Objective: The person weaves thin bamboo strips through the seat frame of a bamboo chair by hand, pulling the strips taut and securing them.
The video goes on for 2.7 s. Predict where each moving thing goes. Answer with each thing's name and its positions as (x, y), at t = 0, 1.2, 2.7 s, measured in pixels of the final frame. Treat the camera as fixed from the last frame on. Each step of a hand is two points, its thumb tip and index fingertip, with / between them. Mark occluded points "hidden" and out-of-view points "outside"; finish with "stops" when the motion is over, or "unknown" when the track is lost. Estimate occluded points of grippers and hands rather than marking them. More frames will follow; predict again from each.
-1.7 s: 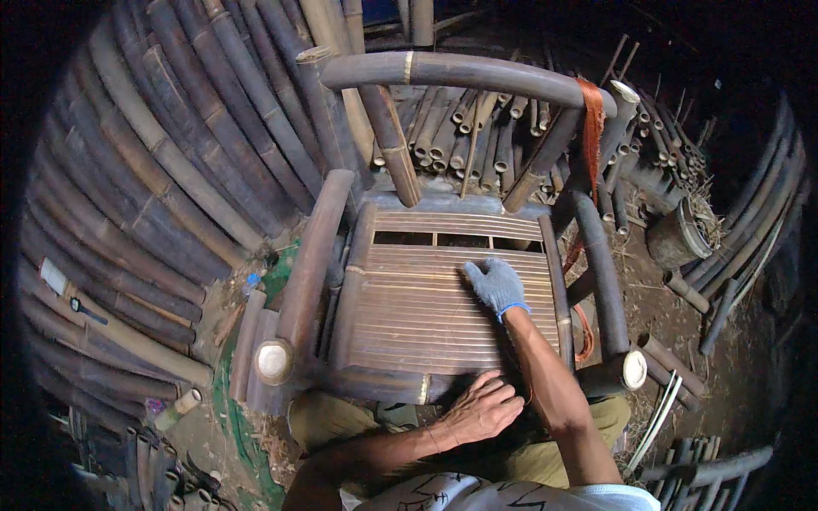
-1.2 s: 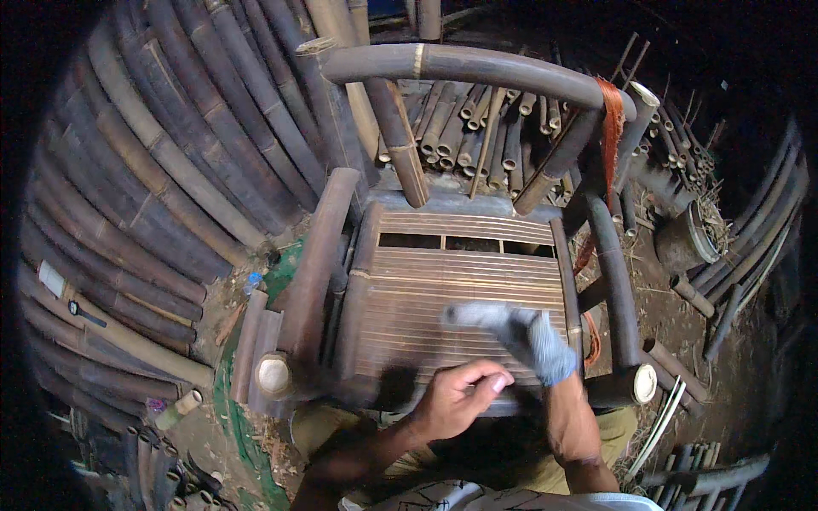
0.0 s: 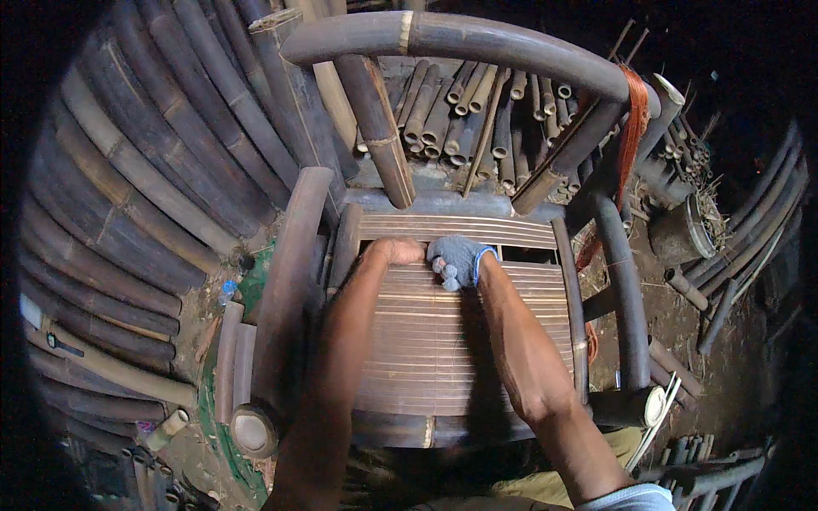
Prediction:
thin binding strip: (427, 258) (489, 259) (431, 255)
left hand: (426, 258)/(420, 256) (472, 265)/(474, 248) (418, 253)/(417, 251)
right hand: (425, 255)/(433, 264) (505, 250)/(508, 262) (432, 245)/(438, 253)

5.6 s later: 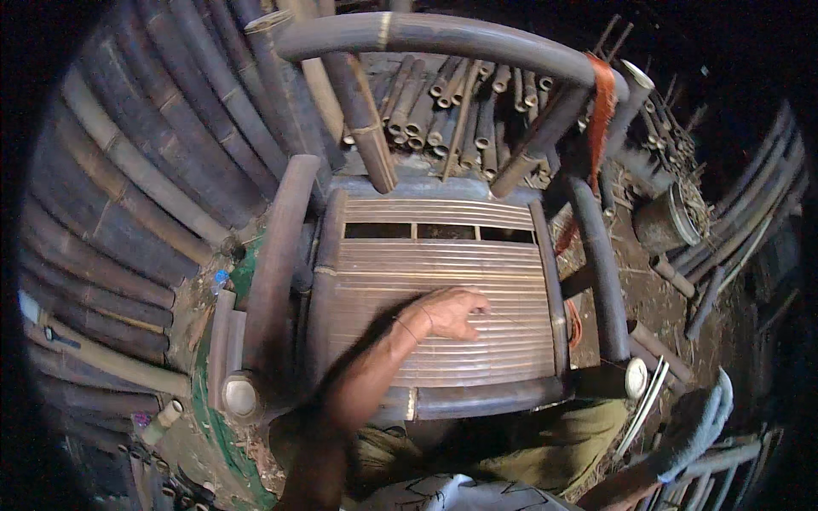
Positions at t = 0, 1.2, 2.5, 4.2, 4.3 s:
thin binding strip: (537, 342) (524, 418) (424, 252) (597, 319) (594, 315)
left hand: (475, 336)/(486, 313) outside/(579, 499) (397, 241)/(391, 243) (589, 310)/(576, 307) (593, 312)/(579, 309)
right hand: (716, 389)/(723, 374) (457, 280)/(441, 308) (449, 253)/(456, 257) (636, 371)/(685, 324) (612, 337)/(647, 272)

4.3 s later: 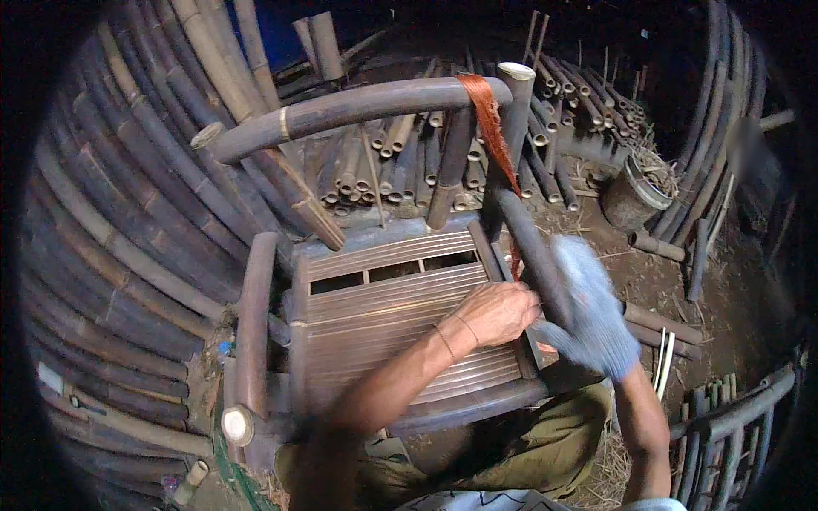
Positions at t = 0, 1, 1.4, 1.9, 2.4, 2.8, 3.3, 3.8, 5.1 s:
thin binding strip: (542, 313) (427, 274) (435, 269) (425, 267) (546, 302) (472, 331) (466, 265) (455, 349) (431, 273)
left hand: (538, 310)/(527, 311) (424, 278)/(420, 279) (415, 272)/(410, 271) (426, 264)/(427, 272) (495, 319)/(495, 312) (511, 375)/(508, 370) (431, 271)/(428, 281) (428, 276)/(426, 283) (400, 279)/(387, 261)
right hand: (552, 330)/(570, 259) (434, 280)/(431, 277) (446, 265)/(443, 260) (432, 271)/(432, 266) (613, 307)/(623, 292) (461, 280)/(466, 297) (497, 264)/(506, 260) (497, 311)/(509, 310) (445, 252)/(449, 252)

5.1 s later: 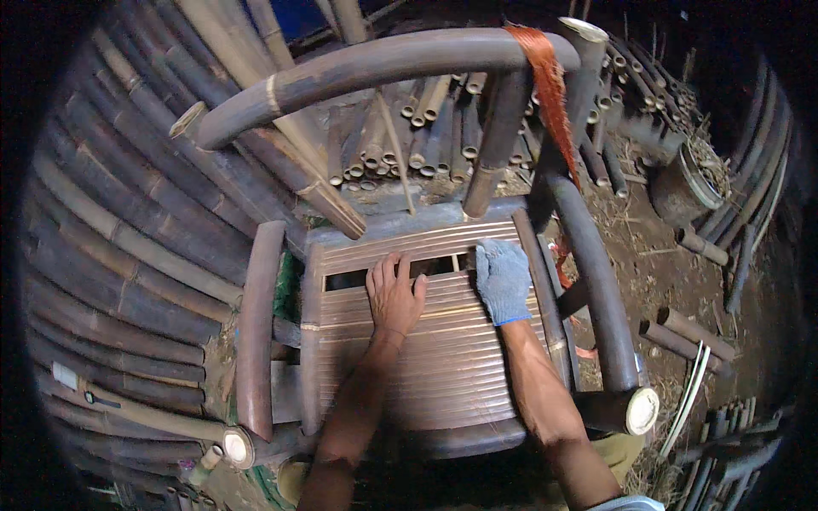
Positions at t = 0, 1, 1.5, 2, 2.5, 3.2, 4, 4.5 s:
thin binding strip: (460, 275) (471, 258) (538, 272) (461, 255) (467, 258) (455, 266) (489, 347) (474, 223)
left hand: (424, 278)/(408, 257) (405, 278)/(404, 267) (486, 258)/(485, 248) (430, 264)/(430, 263) (455, 264)/(456, 265) (451, 266)/(454, 271) (547, 400)/(555, 386) (458, 265)/(453, 270)
right hand: (478, 251)/(483, 249) (542, 229)/(533, 227) (587, 300)/(591, 296) (496, 238)/(501, 238) (470, 262)/(473, 264) (460, 275)/(462, 260) (486, 282)/(483, 304) (502, 169)/(508, 195)

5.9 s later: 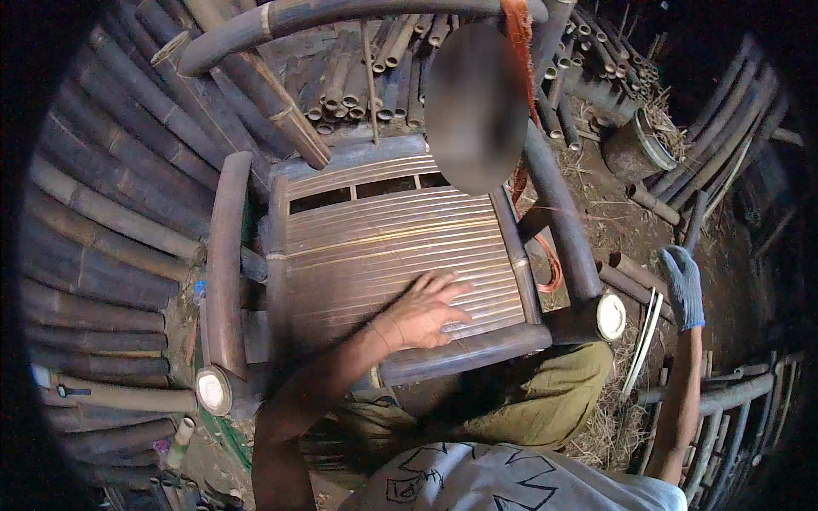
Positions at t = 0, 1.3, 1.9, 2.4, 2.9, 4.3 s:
thin binding strip: (550, 275) (349, 195) (336, 204) (353, 198) (414, 242) (382, 219)
left hand: (445, 334)/(462, 320) (338, 201)/(335, 212) (341, 205)/(337, 206) (345, 194)/(347, 201) (477, 285)/(469, 280) (346, 206)/(340, 202)
right hand: (662, 253)/(661, 248) (364, 206)/(371, 206) (356, 213)/(361, 212) (355, 202)/(359, 199) (417, 181)/(409, 217) (415, 226)/(430, 226)

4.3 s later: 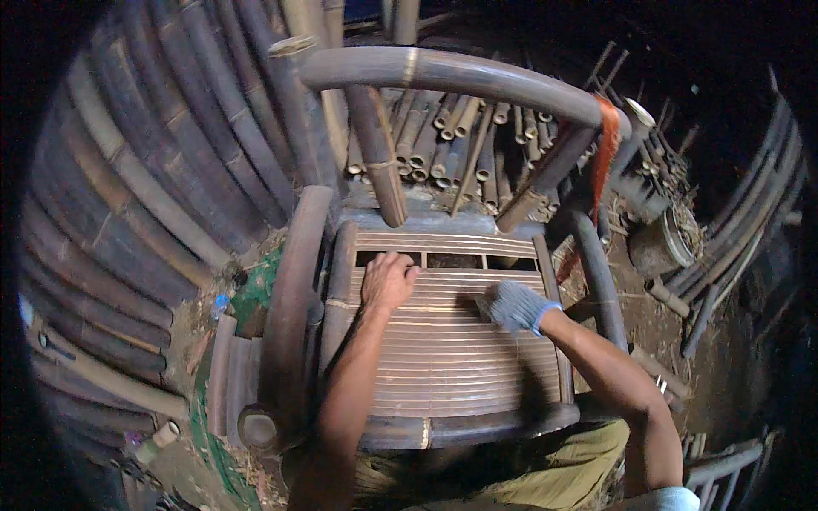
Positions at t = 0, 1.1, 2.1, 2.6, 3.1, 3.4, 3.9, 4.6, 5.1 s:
thin binding strip: (450, 289) (470, 258) (419, 256) (426, 256) (451, 239) (443, 232) (450, 242) (420, 261) (425, 245)
left hand: (416, 268)/(408, 262) (396, 269)/(398, 251) (412, 260)/(409, 259) (418, 259)/(415, 261) (441, 244)/(439, 248) (377, 236)/(379, 242) (377, 258)/(383, 259) (413, 262)/(409, 263) (412, 249)/(409, 258)
right hand: (482, 303)/(493, 305) (510, 251)/(507, 247) (419, 264)/(424, 274) (428, 265)/(432, 272) (431, 264)/(447, 201) (507, 235)/(510, 240) (517, 246)/(517, 246) (433, 280)/(433, 272) (454, 251)/(457, 235)

